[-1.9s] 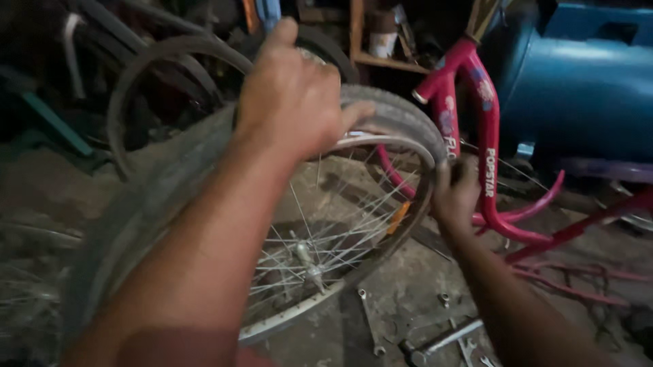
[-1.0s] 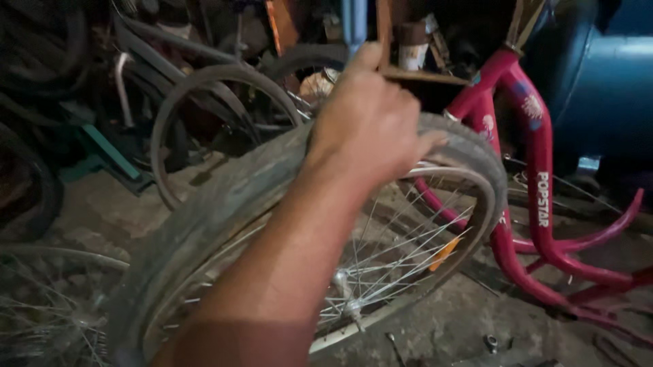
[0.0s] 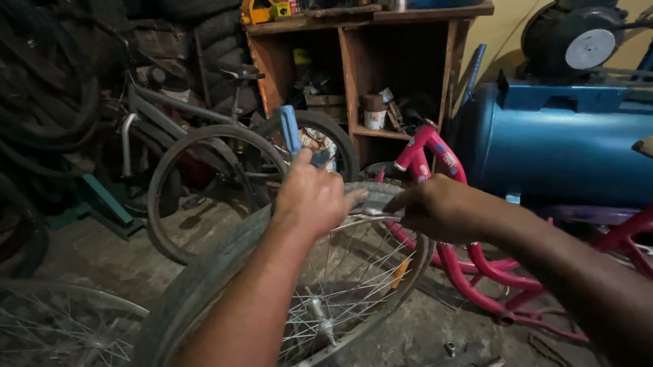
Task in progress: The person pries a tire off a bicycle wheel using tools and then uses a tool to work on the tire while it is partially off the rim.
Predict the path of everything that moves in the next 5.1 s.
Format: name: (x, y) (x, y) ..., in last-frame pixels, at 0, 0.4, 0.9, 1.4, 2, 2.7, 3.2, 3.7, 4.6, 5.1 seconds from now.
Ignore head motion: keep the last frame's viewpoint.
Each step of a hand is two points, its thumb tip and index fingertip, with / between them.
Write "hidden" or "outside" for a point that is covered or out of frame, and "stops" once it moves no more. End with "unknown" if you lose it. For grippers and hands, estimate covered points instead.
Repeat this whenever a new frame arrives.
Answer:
spoked metal bicycle wheel rim: (319, 313) (322, 313) (323, 312) (325, 310) (329, 317) (326, 321) (332, 324) (328, 323) (325, 319) (321, 314)
worn gray bicycle tire: (286, 291) (288, 290) (289, 289) (290, 287) (298, 292) (297, 295) (301, 296) (297, 293) (291, 291) (299, 294)
blue-handled tool: (290, 131) (290, 133) (287, 135) (283, 129) (272, 155) (271, 164) (264, 171) (259, 176) (255, 173) (275, 173)
small steel wrench: (380, 213) (387, 218) (386, 207) (375, 211) (403, 216) (410, 221) (409, 218) (409, 219) (404, 215) (248, 281)
left hand: (364, 194)/(324, 198) (366, 195)/(322, 203) (362, 194)/(317, 212) (359, 193)/(322, 200) (361, 201)/(311, 222) (358, 203)/(310, 219) (356, 214)/(304, 218) (353, 215)/(302, 222) (348, 197)/(309, 211) (355, 195)/(328, 201)
right hand: (402, 223)/(386, 210) (413, 225)/(399, 217) (402, 208)/(395, 202) (400, 219)/(379, 210) (420, 219)/(402, 214) (425, 226)/(409, 219) (421, 235)/(408, 221) (419, 236)/(409, 226) (408, 236)/(401, 218) (321, 279)/(294, 273)

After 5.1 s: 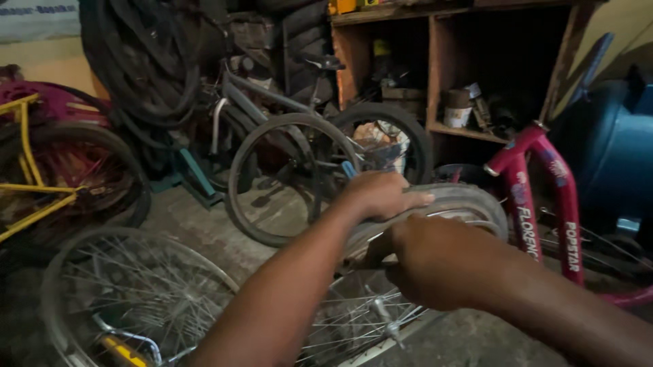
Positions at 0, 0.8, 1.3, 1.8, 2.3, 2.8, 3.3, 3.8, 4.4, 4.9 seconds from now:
spoked metal bicycle wheel rim: (384, 314) (361, 328) (370, 328) (374, 326) (374, 328) (379, 329) (383, 329) (400, 310) (412, 313) (379, 323)
worn gray bicycle tire: (362, 291) (338, 296) (357, 289) (367, 289) (369, 291) (371, 292) (360, 296) (362, 294) (374, 293) (368, 297)
blue-handled tool: (349, 170) (305, 183) (306, 186) (306, 182) (305, 179) (310, 179) (326, 168) (325, 189) (435, 81) (436, 144)
small steel wrench: (347, 268) (469, 227) (467, 232) (484, 233) (484, 236) (479, 238) hidden hidden hidden hidden
left hand: (431, 200)/(399, 202) (384, 210)/(363, 204) (379, 217)/(357, 209) (380, 220)/(356, 204) (384, 228)/(356, 202) (395, 217)/(367, 203) (418, 217)/(390, 197) (442, 244)/(412, 234) (466, 248)/(437, 241) (390, 181)/(372, 178)
right hand: (397, 279)/(368, 269) (490, 254)/(472, 233) (469, 250)/(463, 233) (503, 248)/(483, 232) (494, 262)/(475, 240) (491, 257)/(478, 250) (499, 220)/(498, 212) (357, 187)/(357, 181) (417, 138)/(415, 133) (450, 169)/(461, 167)

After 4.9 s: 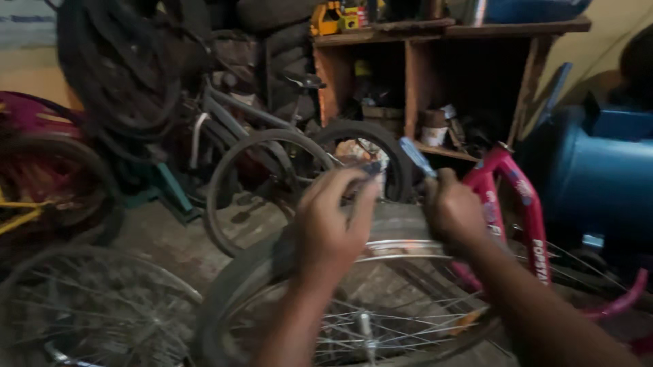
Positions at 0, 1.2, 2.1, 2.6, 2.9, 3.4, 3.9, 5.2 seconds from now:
spoked metal bicycle wheel rim: (365, 328) (364, 322) (358, 292) (334, 302) (294, 308) (273, 299) (298, 289) (362, 227)
worn gray bicycle tire: (352, 301) (364, 291) (365, 272) (418, 267) (394, 250) (282, 158) (270, 223) (270, 223)
blue-handled tool: (416, 158) (512, 214) hidden hidden hidden hidden hidden hidden
left hand: (370, 193)/(355, 190) (349, 229)/(335, 223) (400, 253)/(395, 246) (355, 250)/(334, 265) (293, 251)/(292, 275) (286, 270)/(291, 282) (302, 259)/(310, 269) (276, 226)/(297, 227)
right hand: (428, 181)/(439, 180) (513, 239)/(509, 250) (361, 204)/(385, 185) (414, 219)/(439, 195) (420, 207)/(435, 185) (349, 155)/(375, 130) (333, 264)/(327, 237) (402, 226)/(403, 219)

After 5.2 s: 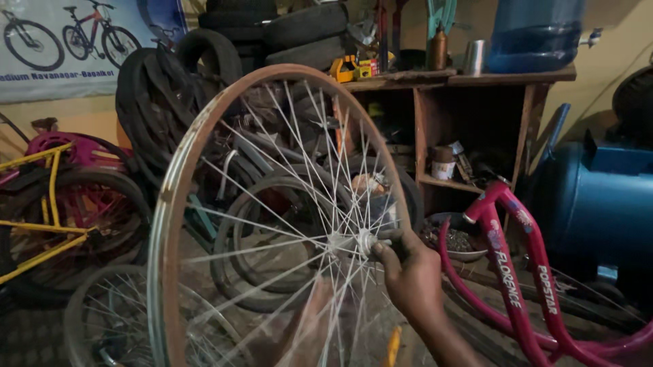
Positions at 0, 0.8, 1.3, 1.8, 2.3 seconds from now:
spoked metal bicycle wheel rim: (347, 245) (328, 249) (334, 254) (369, 263) (541, 246)
left hand: (276, 243)/(293, 244) (319, 274)/(328, 270) (322, 281)/(332, 273) (366, 288)/(358, 274) (538, 268)/(515, 261)
right hand: (381, 244)/(382, 239) (407, 230)/(408, 208) (384, 246)/(383, 235) (519, 240)/(512, 228) outside

